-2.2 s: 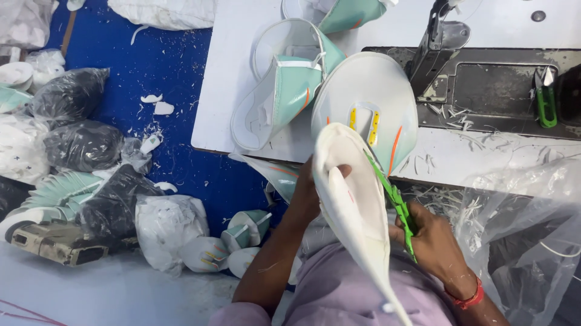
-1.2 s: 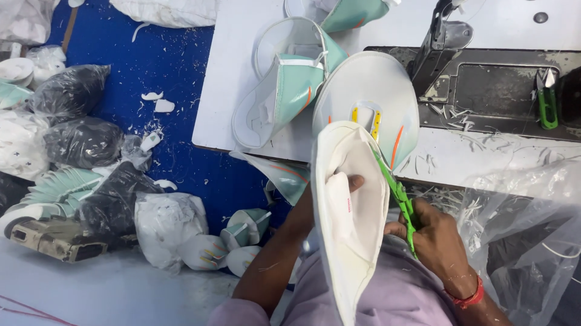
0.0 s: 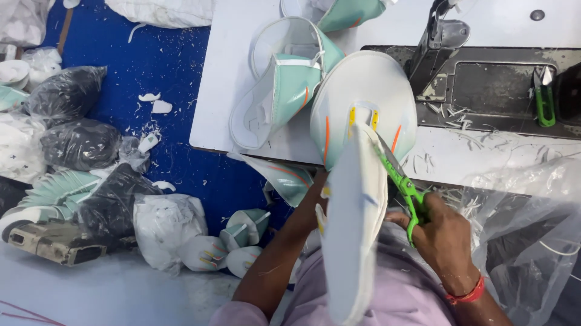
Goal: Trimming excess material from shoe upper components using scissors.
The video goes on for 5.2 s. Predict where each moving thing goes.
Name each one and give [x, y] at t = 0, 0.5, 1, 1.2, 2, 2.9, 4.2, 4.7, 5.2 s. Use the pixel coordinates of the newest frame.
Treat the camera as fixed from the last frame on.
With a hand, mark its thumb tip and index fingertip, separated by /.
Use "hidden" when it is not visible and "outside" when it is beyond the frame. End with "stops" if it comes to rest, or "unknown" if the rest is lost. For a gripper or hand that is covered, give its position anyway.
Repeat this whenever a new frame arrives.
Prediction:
green-handled scissors: [406, 187] [403, 192] [419, 181] [427, 181] [464, 177] [429, 185] [360, 198] [410, 190] [429, 192]
mint and white shoe upper: [354, 217] [315, 193] [303, 151] [336, 129] [352, 166] [91, 299] hidden hidden hidden
mint and white shoe upper: [365, 104] [365, 104] [365, 104] [365, 104] [365, 104] [365, 104] [365, 104] [348, 132] [259, 90]
left hand: [348, 190]/[350, 162] [337, 182]/[336, 154] [327, 173]/[322, 144] [317, 171]/[311, 141] [278, 158]/[275, 141] [98, 241]/[60, 223] [283, 184]/[276, 183] [332, 177]/[354, 147] [261, 161]/[253, 128]
right hand: [386, 223]/[419, 218] [386, 228]/[404, 215] [402, 217]/[411, 220] [408, 214]/[413, 219] [431, 215]/[477, 199] [415, 218]/[428, 216] [367, 238]/[376, 229] [407, 236]/[407, 228] [418, 235]/[417, 231]

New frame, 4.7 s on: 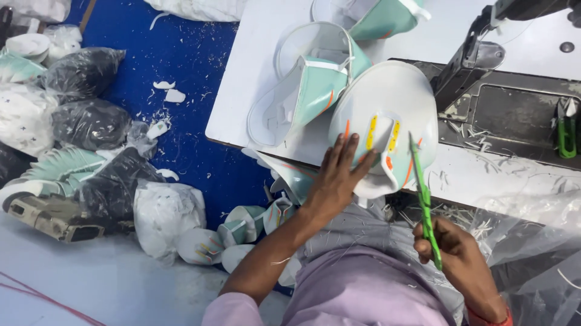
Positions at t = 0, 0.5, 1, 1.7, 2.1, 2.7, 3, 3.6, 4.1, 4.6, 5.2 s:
green-handled scissors: [424, 197] [443, 201] [448, 221] [511, 166] [481, 237] [436, 229] [474, 217] [437, 206] [430, 207] [482, 194] [436, 216]
mint and white shoe upper: [385, 125] [314, 68] [424, 162] [445, 180] [476, 148] [431, 130] [397, 143] [412, 157] [426, 159] [444, 130] [438, 110]
left hand: [346, 177]/[373, 148] [281, 152]/[276, 120] [319, 198]/[314, 166] [332, 178]/[337, 173] [352, 206]/[355, 202] [359, 174]/[360, 152] [335, 157]/[336, 136] [352, 163]/[354, 144] [355, 166]/[354, 144] [347, 179]/[364, 157] [356, 197]/[364, 164]
right hand: [417, 243]/[417, 235] [428, 243]/[427, 239] [442, 223]/[441, 205] [472, 225]/[443, 194] [457, 212]/[451, 187] [418, 220]/[409, 229] [439, 239]/[459, 238] [419, 234]/[462, 230] [417, 235]/[455, 236] [421, 223]/[434, 220] [419, 239]/[457, 246]

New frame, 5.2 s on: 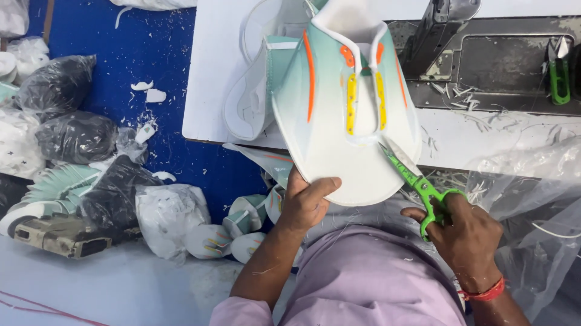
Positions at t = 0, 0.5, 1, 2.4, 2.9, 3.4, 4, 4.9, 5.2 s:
green-handled scissors: [422, 187] [423, 182] [490, 154] [533, 182] [405, 192] [419, 183] [423, 182] [421, 174] [427, 174]
mint and white shoe upper: [347, 109] [351, 111] [408, 130] [352, 110] [330, 99] [343, 103] [354, 112] [364, 131] [359, 124]
left hand: [334, 183]/[338, 147] [346, 186]/[351, 155] [343, 195]/[352, 160] [372, 165]/[310, 126] [363, 153]/[294, 121] [371, 161]/[307, 124] [369, 168]/[315, 126] [371, 171]/[363, 142] [366, 184]/[361, 155]
right hand: [407, 213]/[446, 215] [414, 203]/[447, 214] [466, 201]/[439, 166] [444, 184]/[461, 191] [382, 226]/[420, 218] [397, 205]/[438, 212] [397, 211]/[438, 213] [397, 212]/[409, 212] [401, 210]/[412, 211]

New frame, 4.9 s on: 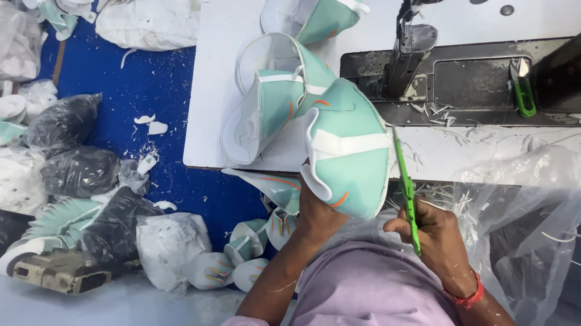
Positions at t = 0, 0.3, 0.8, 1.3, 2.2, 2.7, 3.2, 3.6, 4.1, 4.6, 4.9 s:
green-handled scissors: [408, 188] [413, 189] [394, 202] [388, 201] [385, 204] [387, 204] [474, 149] [466, 123] [394, 169] [455, 142] [459, 159]
mint and white shoe upper: [350, 149] [345, 144] [316, 123] [332, 122] [346, 128] [363, 114] [352, 131] [356, 152] [332, 229] [345, 237] [356, 229]
left hand: [359, 186]/[349, 159] [355, 200]/[349, 172] [313, 168]/[313, 153] [313, 168]/[295, 140] [320, 170]/[309, 143] [315, 167]/[305, 138] [313, 163]/[313, 140] [272, 164]/[309, 146] [330, 169]/[328, 147] [344, 174]/[343, 168] [346, 175]/[345, 165]
right hand: [387, 226]/[399, 225] [391, 224]/[403, 224] [385, 234]/[415, 231] [381, 231]/[417, 230] [385, 231]/[412, 226] [402, 219]/[401, 211] [432, 189]/[440, 181] [396, 174]/[399, 156] [367, 216]/[370, 204] [401, 169]/[416, 163] [397, 176]/[418, 164]

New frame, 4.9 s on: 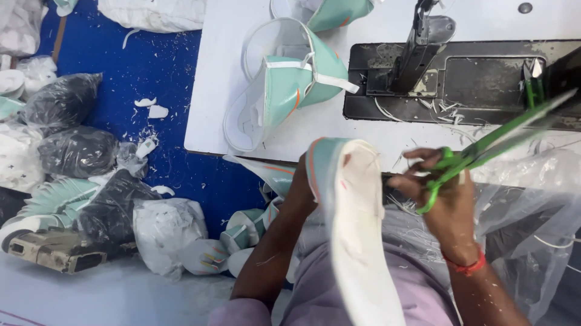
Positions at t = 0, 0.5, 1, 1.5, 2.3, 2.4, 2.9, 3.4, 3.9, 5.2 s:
green-handled scissors: [465, 158] [451, 157] [383, 190] [386, 187] [386, 192] [387, 193] [392, 190] [401, 187] [406, 188] [412, 185]
mint and white shoe upper: [354, 226] [323, 219] [334, 218] [340, 218] [343, 218] [341, 218] [326, 221] [305, 213] [309, 203] [357, 212]
left hand: [346, 172]/[345, 161] [338, 169]/[342, 155] [320, 184]/[323, 171] [293, 200]/[296, 187] [293, 207]/[297, 191] [294, 207]/[298, 192] [295, 208]/[298, 192] [301, 206]/[304, 190] [305, 203]/[307, 187] [363, 189]/[361, 180]
right hand: [399, 174]/[421, 163] [405, 181]/[416, 179] [385, 224]/[401, 209] [391, 220]/[404, 206] [389, 220]/[396, 217] [385, 221]/[394, 217] [383, 221]/[397, 215] [387, 220]/[400, 215] [388, 219]/[411, 215] [398, 213]/[423, 212]

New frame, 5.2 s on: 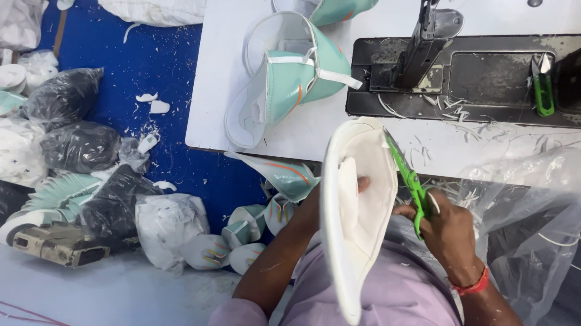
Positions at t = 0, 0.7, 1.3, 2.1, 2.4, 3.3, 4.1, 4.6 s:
green-handled scissors: [413, 183] [410, 186] [415, 185] [490, 167] [482, 167] [436, 179] [419, 178] [410, 186]
mint and white shoe upper: [358, 208] [352, 217] [341, 199] [372, 183] [372, 181] hidden hidden hidden
left hand: [364, 186]/[362, 177] [350, 179]/[363, 167] [337, 177]/[353, 164] [303, 156]/[291, 150] [313, 161]/[309, 145] [73, 252]/[72, 211] [279, 176]/[269, 175] [295, 176]/[288, 163]
right hand: [398, 211]/[424, 210] [395, 213]/[420, 207] [395, 219]/[412, 205] [453, 212]/[429, 176] [423, 200]/[420, 175] [405, 200]/[399, 210] [395, 206]/[390, 220] [389, 214]/[390, 222]

